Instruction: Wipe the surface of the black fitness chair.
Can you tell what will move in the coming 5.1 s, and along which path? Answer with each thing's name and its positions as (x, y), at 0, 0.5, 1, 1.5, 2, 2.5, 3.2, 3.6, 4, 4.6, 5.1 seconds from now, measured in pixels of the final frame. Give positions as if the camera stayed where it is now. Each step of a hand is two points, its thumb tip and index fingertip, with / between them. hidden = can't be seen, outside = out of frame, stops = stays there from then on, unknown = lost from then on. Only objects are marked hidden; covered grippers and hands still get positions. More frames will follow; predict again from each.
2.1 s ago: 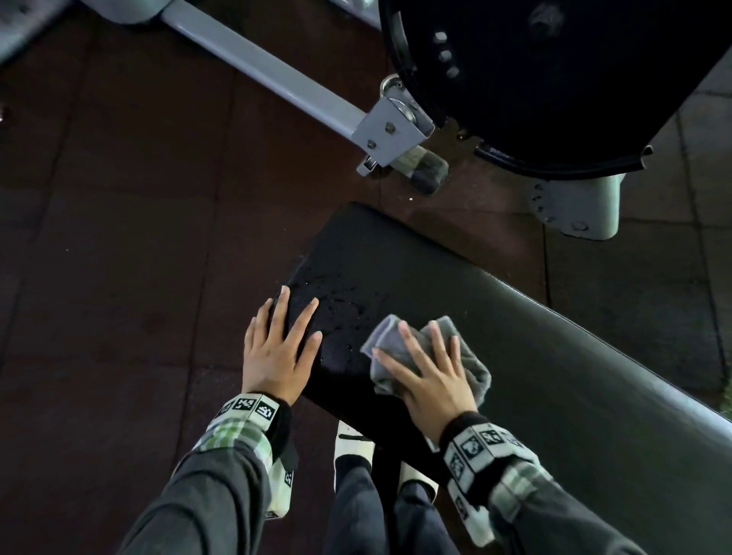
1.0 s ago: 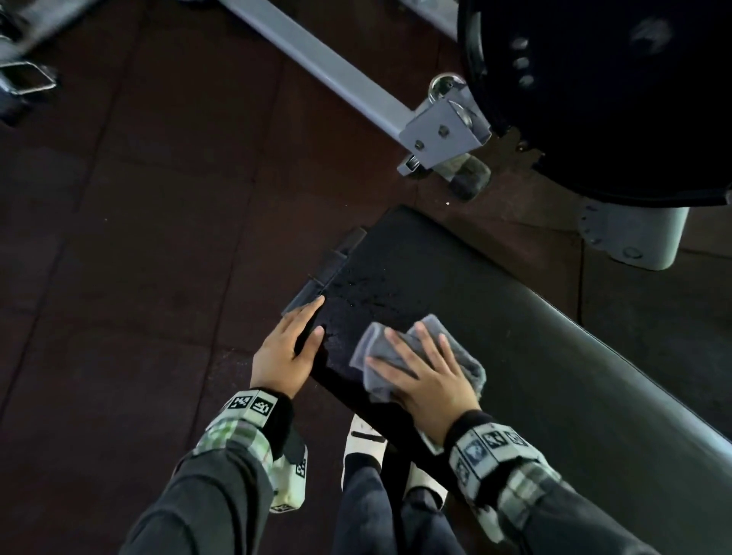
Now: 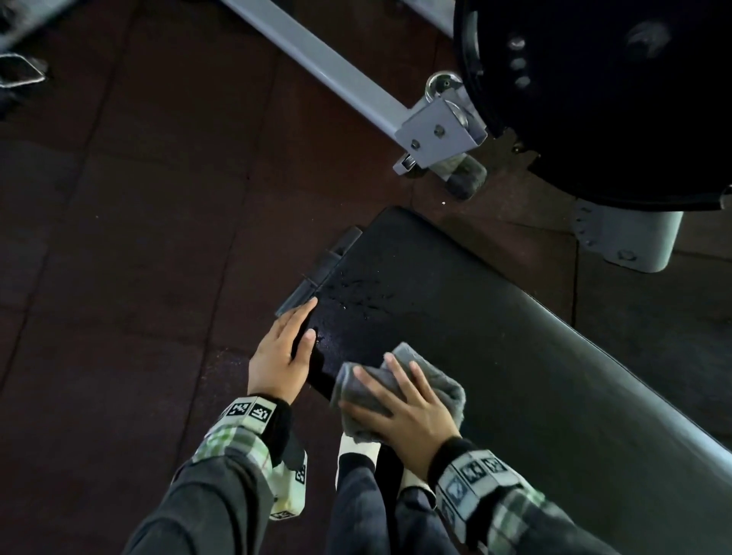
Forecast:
gray cleaning cloth: (399, 392) (446, 392) (425, 308) (404, 326) (426, 335) (459, 324) (461, 295) (438, 247) (466, 276) (415, 269) (384, 260)
left hand: (309, 330)/(311, 299) (327, 301)/(323, 272) (325, 302)/(325, 273) (325, 301)/(326, 273) (327, 302)/(326, 270) (338, 291)/(333, 269) (335, 291)/(333, 271) (334, 290)/(331, 268) (333, 290)/(331, 268) (332, 290)/(331, 269) (331, 287)/(317, 276)
right hand: (372, 436)/(344, 407) (405, 446)/(393, 394) (394, 327)/(382, 294) (368, 356)/(354, 322) (391, 364)/(374, 330) (423, 355)/(410, 316) (422, 309)/(417, 281) (410, 254)/(408, 221) (438, 276)/(439, 242) (393, 295)/(374, 269) (352, 283)/(336, 249)

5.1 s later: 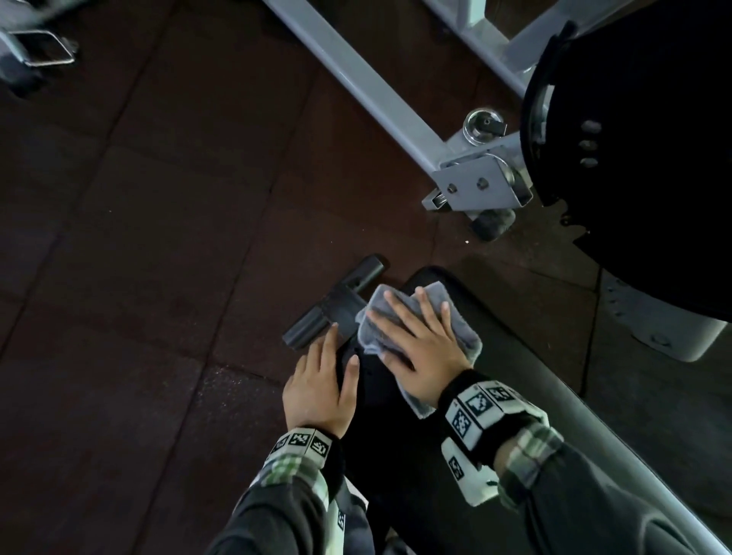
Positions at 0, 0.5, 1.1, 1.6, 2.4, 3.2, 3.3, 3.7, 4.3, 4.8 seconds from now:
gray cleaning cloth: (419, 332) (418, 335) (371, 344) (380, 377) (453, 376) (569, 420) (563, 416) (484, 330) (449, 302) (458, 308)
left hand: (358, 353)/(341, 330) (457, 348)/(411, 304) (405, 365)/(381, 314) (421, 410)/(404, 356) (485, 396)/(471, 349) (373, 385)/(368, 344) stops
right hand: (382, 353)/(368, 311) (486, 356)/(488, 318) (484, 359)/(489, 318) (481, 359)/(488, 318) (500, 365)/(501, 328) (568, 398)/(565, 367) (558, 385)/(557, 368) (474, 304)/(468, 281) (439, 276)/(429, 259) (447, 278)/(436, 263)

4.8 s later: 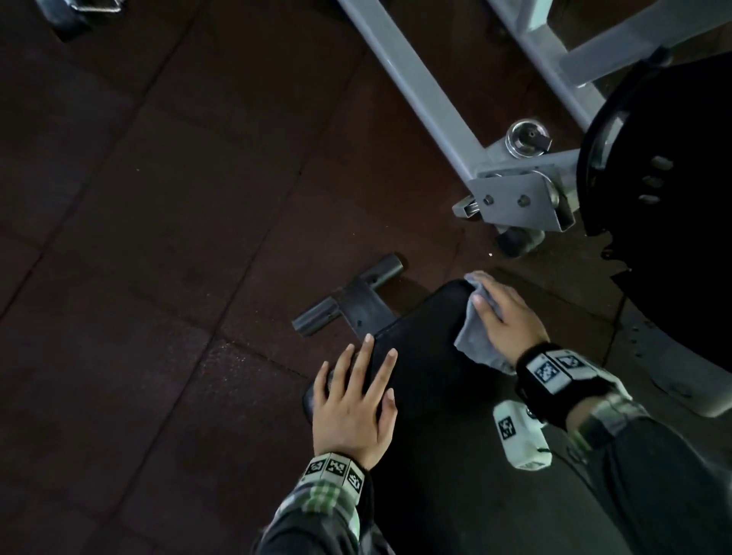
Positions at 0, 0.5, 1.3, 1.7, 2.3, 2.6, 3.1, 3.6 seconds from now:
gray cleaning cloth: (484, 327) (410, 333) (413, 342) (396, 342) (355, 360) (336, 370) (361, 479) (371, 487)
left hand: (388, 395)/(391, 353) (368, 408)/(360, 371) (370, 347)/(364, 317) (417, 359)/(401, 318) (375, 368)/(360, 335) (357, 370)/(337, 345) (389, 473)/(324, 443) (425, 488)/(328, 460)
right hand: (477, 295)/(468, 277) (362, 342)/(365, 344) (394, 330)/(383, 300) (462, 354)/(469, 307) (462, 353)/(468, 307) (462, 354)/(469, 307) (460, 373)/(469, 326) (460, 401)/(467, 356)

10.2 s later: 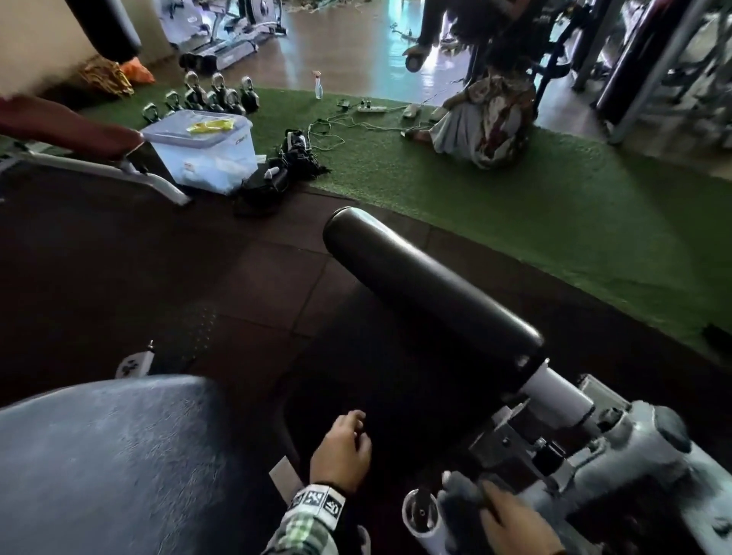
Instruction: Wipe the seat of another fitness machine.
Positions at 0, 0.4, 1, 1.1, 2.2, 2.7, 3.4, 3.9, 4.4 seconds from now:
gray cleaning cloth: hidden (400, 398) (423, 371) (428, 373) (439, 369) (468, 383) (463, 378) (470, 379) (436, 334)

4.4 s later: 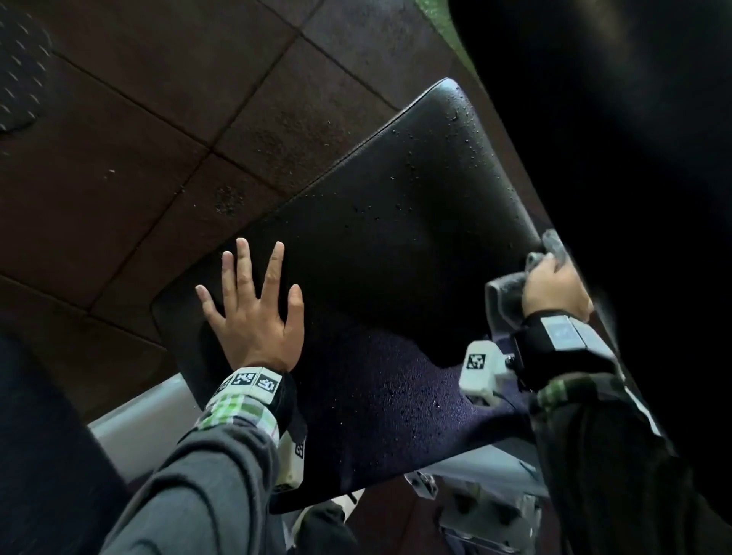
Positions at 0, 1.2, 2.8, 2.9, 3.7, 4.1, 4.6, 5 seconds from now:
gray cleaning cloth: (528, 284) (525, 301) hidden hidden hidden (467, 186) (394, 175) (450, 142)
right hand: (555, 251)/(547, 254) (525, 285)/(529, 253) unknown

